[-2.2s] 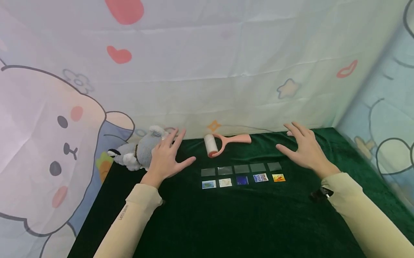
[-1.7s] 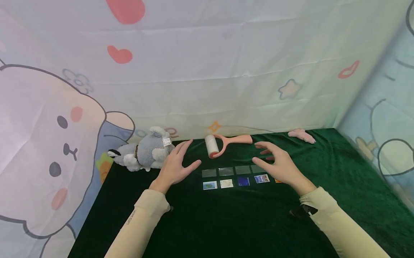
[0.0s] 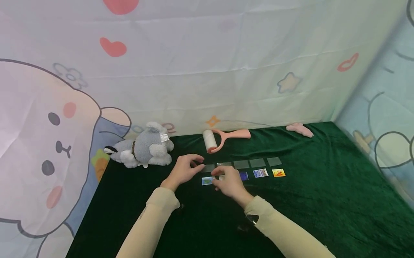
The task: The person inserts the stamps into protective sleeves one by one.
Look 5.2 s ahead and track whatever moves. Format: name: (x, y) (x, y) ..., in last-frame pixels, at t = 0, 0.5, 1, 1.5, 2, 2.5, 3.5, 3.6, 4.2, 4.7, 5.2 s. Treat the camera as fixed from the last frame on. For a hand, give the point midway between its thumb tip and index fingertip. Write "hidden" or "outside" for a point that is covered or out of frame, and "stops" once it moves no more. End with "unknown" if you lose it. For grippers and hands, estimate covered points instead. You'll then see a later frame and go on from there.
light blue landscape stamp: (208, 181) (208, 181) (209, 180) (208, 182) (212, 180) (217, 178) (225, 172) (226, 171) (229, 166) (228, 162) (226, 164)
clear protective sleeve: (208, 168) (208, 168) (208, 167) (208, 168) (208, 167) (208, 168) (208, 166) (208, 166) (210, 164) (213, 164) (211, 160)
right hand: (210, 174) (209, 176) (209, 177) (208, 180) (213, 178) (217, 176) (226, 169) (226, 168) (229, 163) (228, 159) (226, 160)

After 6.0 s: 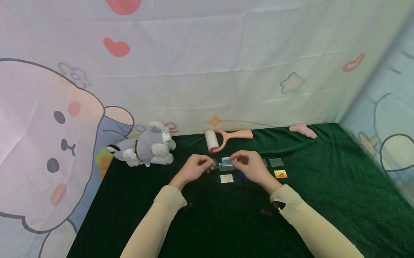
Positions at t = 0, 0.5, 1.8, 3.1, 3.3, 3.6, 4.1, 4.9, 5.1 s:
left hand: (212, 161) (214, 163) (215, 164) (217, 165) (217, 165) (217, 165) (218, 164) (221, 162) (222, 164)

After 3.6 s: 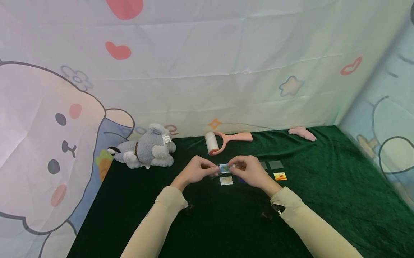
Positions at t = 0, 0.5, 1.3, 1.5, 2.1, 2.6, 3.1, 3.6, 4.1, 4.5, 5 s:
light blue landscape stamp: (224, 168) (224, 169) (224, 169) (223, 168) (223, 169) (222, 168) (221, 169) (223, 170) (220, 169) (217, 167) (212, 171)
left hand: (216, 167) (218, 166) (221, 164) (222, 166) (221, 167) (221, 166) (223, 167) (222, 165) (218, 164) (213, 163) (208, 166)

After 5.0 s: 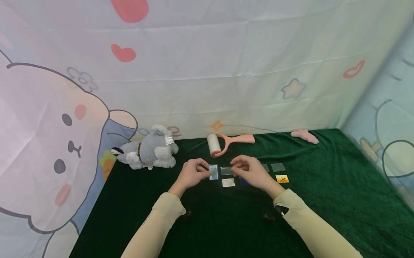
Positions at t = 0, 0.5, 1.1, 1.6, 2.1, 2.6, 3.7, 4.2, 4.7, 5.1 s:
left hand: (210, 168) (209, 171) (208, 172) (208, 168) (215, 163) (221, 161) (223, 160) (225, 161) (226, 164) (226, 166)
right hand: (229, 164) (229, 164) (229, 164) (230, 166) (228, 173) (227, 174) (227, 177) (228, 176) (230, 175) (231, 174)

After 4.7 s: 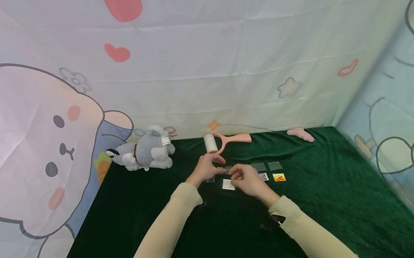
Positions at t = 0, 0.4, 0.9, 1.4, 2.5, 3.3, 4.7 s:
white stamp: (228, 184) (230, 184) (230, 184) (232, 181) (233, 174) (234, 173) (235, 168)
right hand: (227, 175) (229, 173) (229, 173) (232, 171) (232, 169) (232, 168) (233, 163)

